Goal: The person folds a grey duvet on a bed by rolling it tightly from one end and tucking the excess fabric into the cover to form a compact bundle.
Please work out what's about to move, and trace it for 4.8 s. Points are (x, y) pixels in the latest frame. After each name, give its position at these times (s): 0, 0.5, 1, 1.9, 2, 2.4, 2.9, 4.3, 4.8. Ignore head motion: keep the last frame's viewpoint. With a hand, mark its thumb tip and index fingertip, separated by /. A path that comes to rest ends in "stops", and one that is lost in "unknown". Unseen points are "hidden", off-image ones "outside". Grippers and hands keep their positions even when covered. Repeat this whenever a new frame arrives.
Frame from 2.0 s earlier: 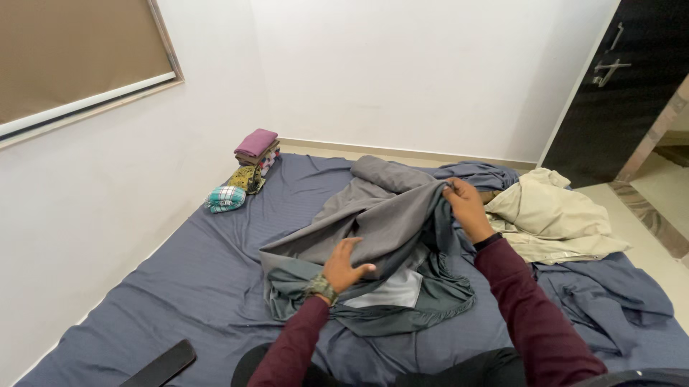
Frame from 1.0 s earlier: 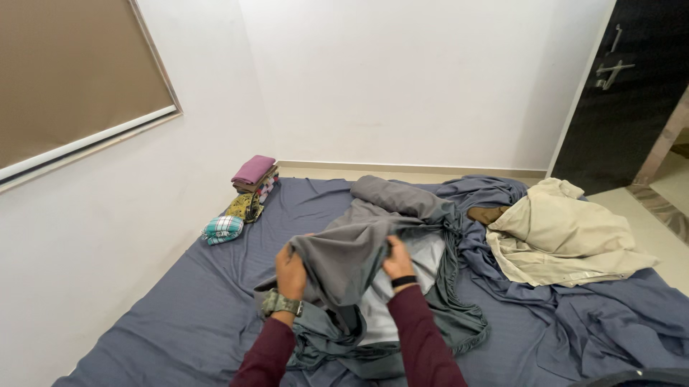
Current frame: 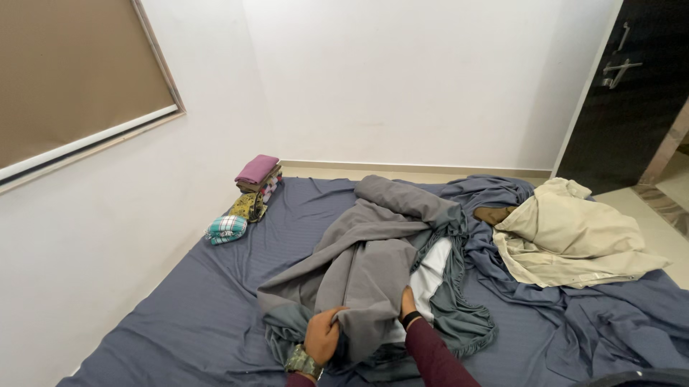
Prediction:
left hand: (338, 319)/(347, 307) (392, 348)/(395, 338) (401, 348)/(401, 341) (343, 309)/(336, 296) (316, 314)/(314, 292) (306, 306)/(301, 299) (228, 300)/(227, 297) (424, 378)/(422, 355) (399, 369)/(402, 378)
right hand: (394, 269)/(378, 268) (469, 273)/(456, 272) (441, 338)/(438, 339) (465, 262)/(460, 257) (480, 248)/(474, 244) (438, 253)/(433, 242) (462, 279)/(456, 270) (423, 370)/(417, 368) outside

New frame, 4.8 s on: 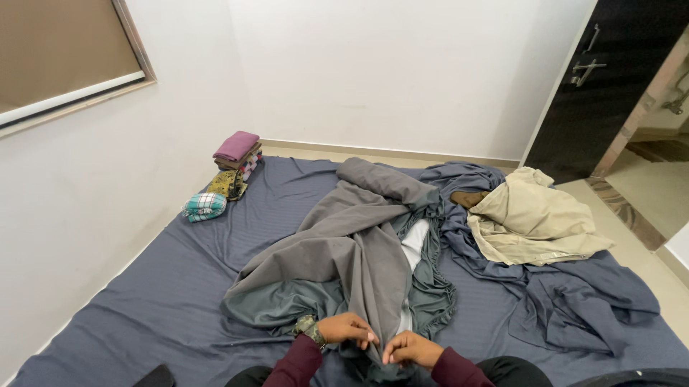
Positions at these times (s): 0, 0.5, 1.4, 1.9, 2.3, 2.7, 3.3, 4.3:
left hand: (373, 336)/(375, 346) (259, 281)/(228, 264) (230, 264)/(223, 270) (314, 319)/(318, 280) (273, 295)/(277, 298) (247, 267)/(235, 266) (300, 257)/(278, 232) (321, 326)/(308, 318)
right hand: (390, 357)/(385, 358) (395, 326)/(387, 326) (422, 348)/(410, 345) (388, 352)/(377, 342) (375, 329)/(366, 320) (376, 304)/(371, 297) (371, 339)/(364, 334) (321, 348)/(322, 341)

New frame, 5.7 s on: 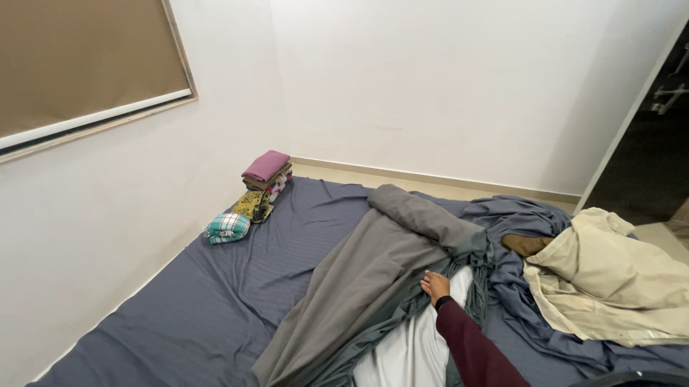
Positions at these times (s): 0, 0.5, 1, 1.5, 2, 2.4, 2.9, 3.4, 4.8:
grey duvet with green elastic edge: (377, 288) (380, 282) (372, 285) (374, 302) (383, 322) (370, 331) (371, 330) (365, 313) (375, 343)
right hand: (422, 260)/(420, 262) (443, 242)/(442, 246) (400, 262)/(415, 240) (378, 363)/(378, 368) outside outside/(384, 371) outside (349, 281)/(361, 254) outside

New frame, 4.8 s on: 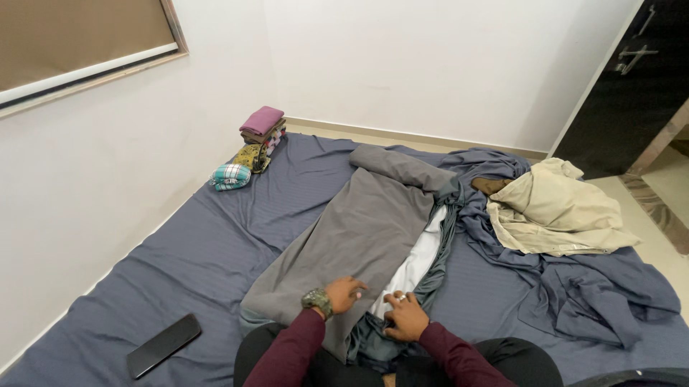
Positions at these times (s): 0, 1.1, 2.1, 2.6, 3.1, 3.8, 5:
left hand: (363, 307)/(370, 291) (333, 289)/(328, 281) (342, 341)/(332, 336) (303, 331)/(292, 312) (284, 308)/(279, 304) (296, 314)/(298, 293) (348, 305)/(350, 280)
right hand: (384, 333)/(386, 320) (339, 356)/(340, 353) (310, 308)/(307, 295) (341, 302)/(329, 302) (338, 284)/(339, 285) (374, 292)/(370, 285) (356, 294)/(359, 269)

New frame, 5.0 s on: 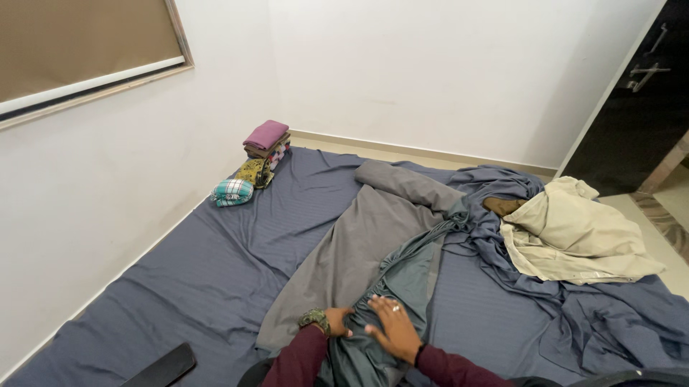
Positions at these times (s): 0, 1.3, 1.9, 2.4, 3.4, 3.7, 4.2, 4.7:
grey duvet with green elastic edge: (371, 260) (379, 264) (393, 276) (394, 282) (397, 267) (396, 265) (397, 262) (403, 248)
left hand: (354, 337)/(356, 308) (292, 297)/(271, 294) (330, 345)/(318, 341) (344, 332)/(340, 344) (349, 321)/(349, 301) (346, 311)/(342, 313) (361, 350)/(381, 313) (378, 287)/(380, 269)
right hand: (364, 328)/(367, 299) (373, 320)/(363, 317) (398, 350)/(386, 346) outside/(412, 361) (416, 327)/(420, 324) (418, 380)/(416, 332) (417, 346)/(410, 334) (400, 332)/(409, 292)

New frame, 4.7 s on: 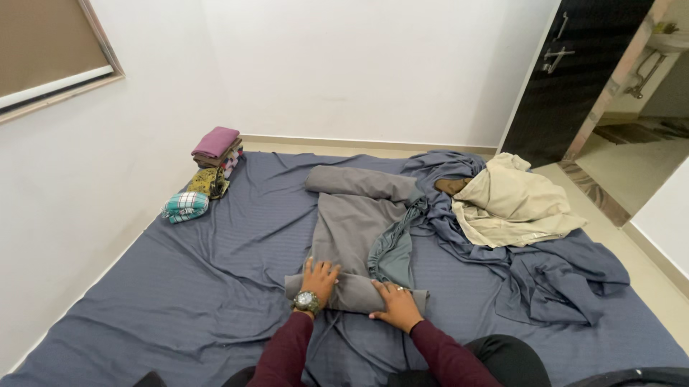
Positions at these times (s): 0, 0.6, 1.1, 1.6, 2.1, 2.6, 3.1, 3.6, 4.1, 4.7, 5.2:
left hand: (343, 278)/(342, 261) (328, 293)/(334, 263) (316, 275)/(327, 259) (324, 293)/(315, 256) (305, 256)/(306, 257) (311, 270)/(309, 274) (326, 294)/(319, 253) (313, 256)/(313, 260) (322, 270)/(320, 275) (316, 264)/(314, 272) (317, 266)/(313, 272)
right hand: (367, 316)/(371, 277) (409, 286)/(430, 284) (431, 268)/(423, 261) (420, 269)/(428, 284) (422, 280)/(422, 287) (412, 280)/(417, 271) (396, 286)/(395, 269) (400, 268)/(399, 263) (460, 257)/(467, 261) (422, 261)/(416, 268) (406, 274)/(409, 278)

